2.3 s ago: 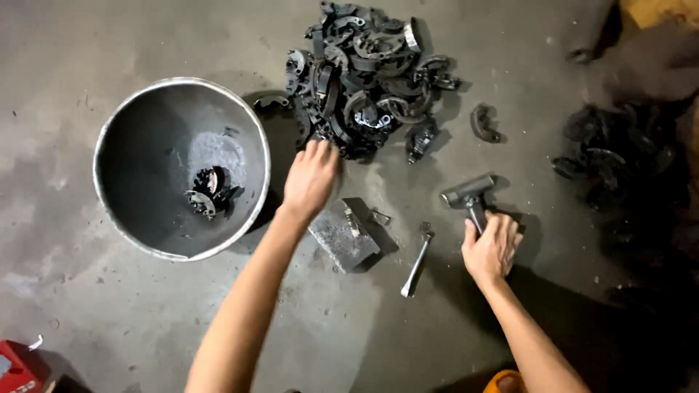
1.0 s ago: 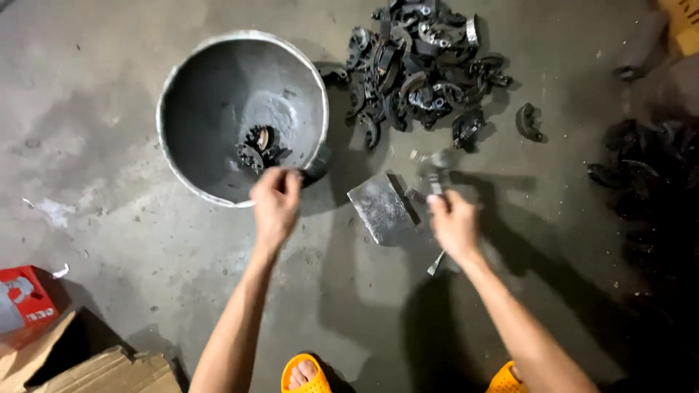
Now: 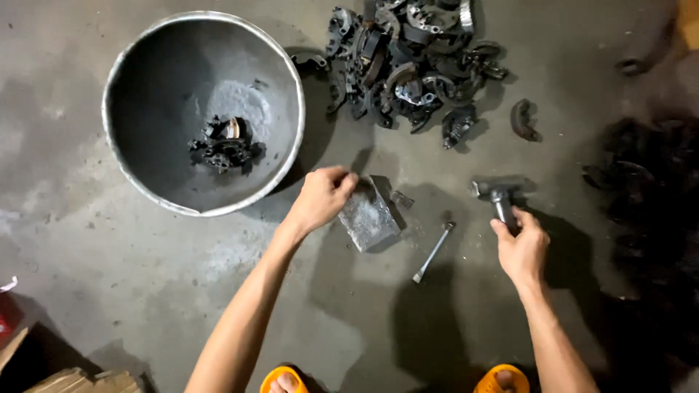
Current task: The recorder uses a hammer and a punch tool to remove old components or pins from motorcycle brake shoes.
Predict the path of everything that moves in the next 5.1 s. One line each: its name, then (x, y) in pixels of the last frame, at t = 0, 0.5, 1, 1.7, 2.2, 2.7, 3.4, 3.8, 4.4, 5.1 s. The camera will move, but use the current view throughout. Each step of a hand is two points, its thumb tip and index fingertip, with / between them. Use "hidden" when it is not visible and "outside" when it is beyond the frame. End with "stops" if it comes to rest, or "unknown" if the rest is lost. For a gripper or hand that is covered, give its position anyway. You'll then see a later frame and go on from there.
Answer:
metal hammer: (502, 207) (423, 232) (404, 225) (446, 221) (454, 223) (482, 208) (468, 218) (443, 240) (423, 213) (457, 217)
curved brake shoe with silver side: (358, 168) (366, 215) (364, 212) (368, 208) (365, 209) (265, 164) (253, 107) stops
black curved brake shoe: hidden hidden hidden hidden hidden hidden (371, 107) (353, 195) (374, 212) (373, 211)
left hand: (356, 181)/(349, 193) (372, 244)/(359, 228) (374, 240)/(365, 233) (374, 238)/(366, 231) (373, 239)/(365, 233) (277, 178)/(254, 149) (376, 119)/(367, 122) (339, 206)/(341, 199) (367, 219)/(359, 203) (367, 220)/(358, 213)
right hand: (494, 225)/(513, 212) (413, 260)/(421, 261) (393, 248)/(412, 249) (411, 232)/(418, 235) (425, 235)/(444, 254) (471, 224)/(477, 238) (456, 236)/(473, 238) (436, 260)/(446, 272) (415, 237)/(430, 244) (415, 227)/(428, 231)

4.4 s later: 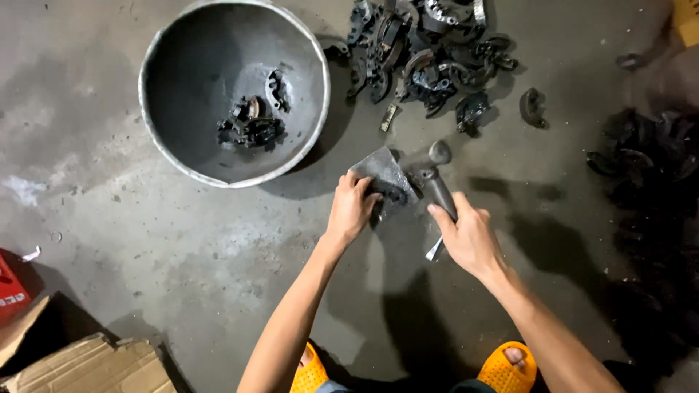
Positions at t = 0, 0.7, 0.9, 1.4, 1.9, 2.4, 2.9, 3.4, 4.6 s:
metal hammer: (437, 186) (470, 188) (434, 179) (443, 169) (494, 189) (486, 203) (486, 203) (485, 202) (430, 203)
black curved brake shoe: (387, 191) (385, 191) (383, 197) (381, 197) (272, 128) hidden hidden hidden hidden
black brake shoe with pin: hidden hidden hidden hidden hidden (373, 78) (364, 109) (379, 115) (380, 185)
left hand: (380, 198)/(372, 183) (380, 199)/(371, 193) (379, 200)/(369, 195) (378, 202)/(365, 202) (303, 147)/(277, 128) (374, 104)/(367, 89) (367, 117)/(357, 122) (378, 129)/(383, 107) (387, 213)/(373, 195)
right hand: (430, 208)/(443, 216) (430, 198)/(441, 202) (430, 190)/(440, 191) (428, 197)/(447, 209) (481, 210)/(486, 222) (479, 221)/(488, 231) (477, 220)/(487, 230) (476, 219)/(484, 229) (429, 226)/(436, 239)

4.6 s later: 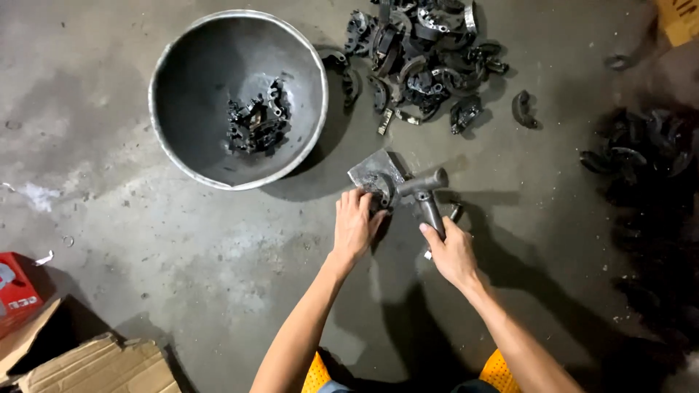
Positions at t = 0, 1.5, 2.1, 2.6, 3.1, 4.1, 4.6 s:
metal hammer: (428, 204) (428, 181) (446, 177) (415, 197) (425, 187) (506, 188) (512, 195)
black brake shoe with pin: (379, 188) (384, 202) (397, 223) (379, 215) (374, 208) (405, 206) (450, 194)
left hand: (387, 215)/(372, 198) (383, 215)/(379, 208) (371, 198)/(377, 209) (376, 211)/(366, 203) (379, 210)/(367, 208) (379, 204)/(386, 198) (425, 206)/(429, 188)
right hand: (427, 226)/(434, 240) (421, 202)/(432, 202) (435, 196)/(449, 196) (419, 218)/(433, 225) (426, 214)/(439, 215) (474, 211)/(481, 201) (418, 207)/(425, 198)

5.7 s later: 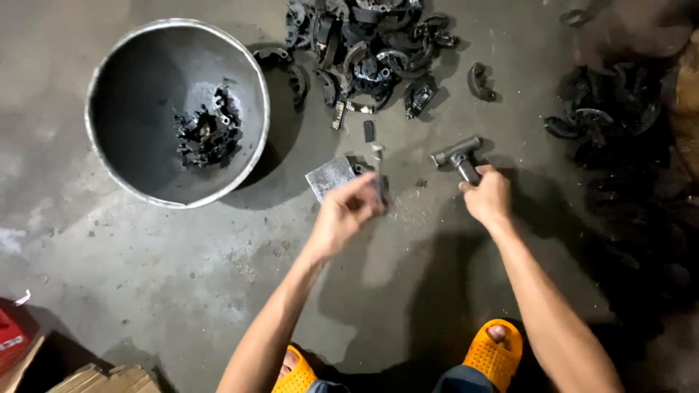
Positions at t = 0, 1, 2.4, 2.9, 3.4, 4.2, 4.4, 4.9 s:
metal hammer: (467, 171) (453, 205) (468, 165) (431, 196) (402, 190) (409, 192) (419, 188) (431, 176)
steel punch chisel: (378, 175) (382, 162) (362, 161) (359, 156) (344, 170) (371, 160) (378, 159) (385, 158)
left hand: (379, 213)/(382, 174) (385, 169)/(389, 167) (375, 171)/(375, 172) (371, 166)/(367, 164) (350, 167)/(349, 169) (376, 163)/(376, 165) (377, 166)/(378, 166) (384, 166)/(384, 164)
right hand: (462, 187)/(476, 174) (436, 216)/(439, 229) (456, 182)/(447, 200) (427, 211)/(426, 196) (397, 205)/(403, 185) (408, 204)/(408, 189) (416, 198)/(416, 185) (427, 185)/(424, 172)

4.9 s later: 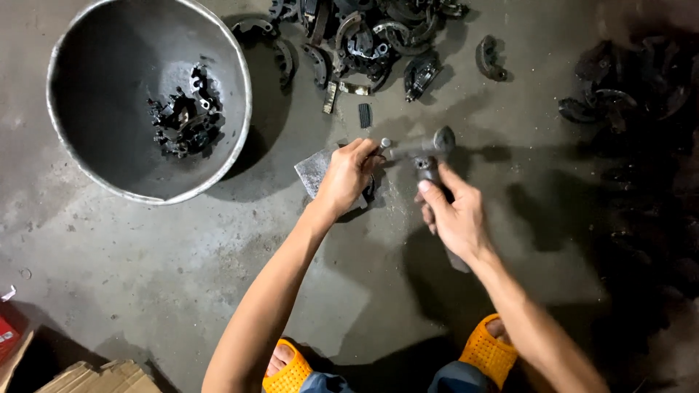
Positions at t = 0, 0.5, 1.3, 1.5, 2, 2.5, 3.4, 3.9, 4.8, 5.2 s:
metal hammer: (430, 174) (434, 137) (447, 143) (471, 157) (477, 170) (477, 170) (482, 166) (472, 183) (468, 185) (437, 196)
steel punch chisel: (381, 148) (380, 152) (353, 139) (320, 141) (293, 168) (301, 171) (372, 158) (380, 158) (382, 163) (374, 167)
black brake shoe with pin: (370, 187) (370, 187) (370, 187) (370, 187) (365, 193) (354, 179) (366, 195) stops
left hand: (379, 158)/(379, 156) (381, 162)/(381, 157) (362, 153)/(362, 149) (332, 143)/(329, 137) (303, 171)/(298, 163) (313, 175)/(308, 167) (375, 166)/(378, 165) (375, 168)/(384, 162) (381, 172)/(382, 172) (377, 175)/(378, 173)
right hand: (426, 182)/(423, 167) (432, 161)/(437, 130) (438, 163)/(443, 132) (467, 173)/(476, 143) (360, 187)/(358, 174) (370, 194)/(362, 185) (476, 186)/(490, 171) (462, 200)/(461, 200) (445, 209)/(452, 186) (423, 216)/(433, 192)

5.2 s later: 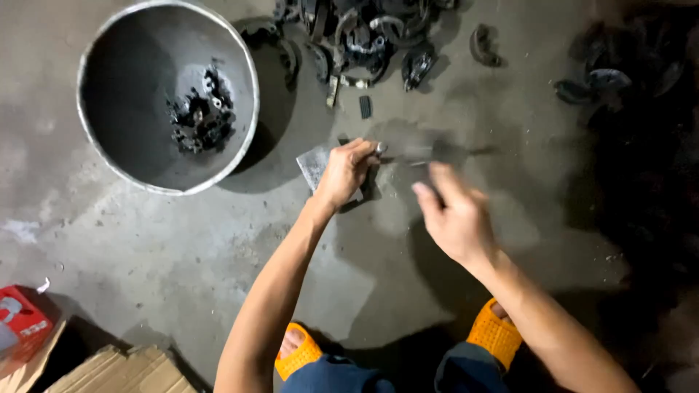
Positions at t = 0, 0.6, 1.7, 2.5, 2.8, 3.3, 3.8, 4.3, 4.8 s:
metal hammer: (430, 166) (403, 161) (472, 141) (468, 128) stops
steel punch chisel: (376, 152) (367, 157) (432, 193) stops
black brake shoe with pin: (369, 180) (369, 180) (367, 162) (265, 147) hidden hidden hidden hidden hidden
gray curved brake shoe: (320, 61) (320, 61) (320, 61) (320, 61) (320, 61) (327, 82) (186, 118) hidden hidden
dark curved brake shoe: (289, 62) (289, 62) (289, 62) (289, 62) (289, 62) (289, 62) (289, 62) (293, 62) (218, 93)
left hand: (378, 158)/(379, 155) (372, 159)/(366, 165) (362, 166)/(364, 156) (281, 136)/(261, 127) (335, 83)/(316, 76) (330, 106)/(330, 98) (212, 118)/(177, 98) (306, 88)/(297, 84) (228, 128)/(220, 107)
right hand: (419, 187)/(428, 165) (407, 189)/(403, 148) (469, 162)/(478, 144) (467, 148)/(479, 131) stops

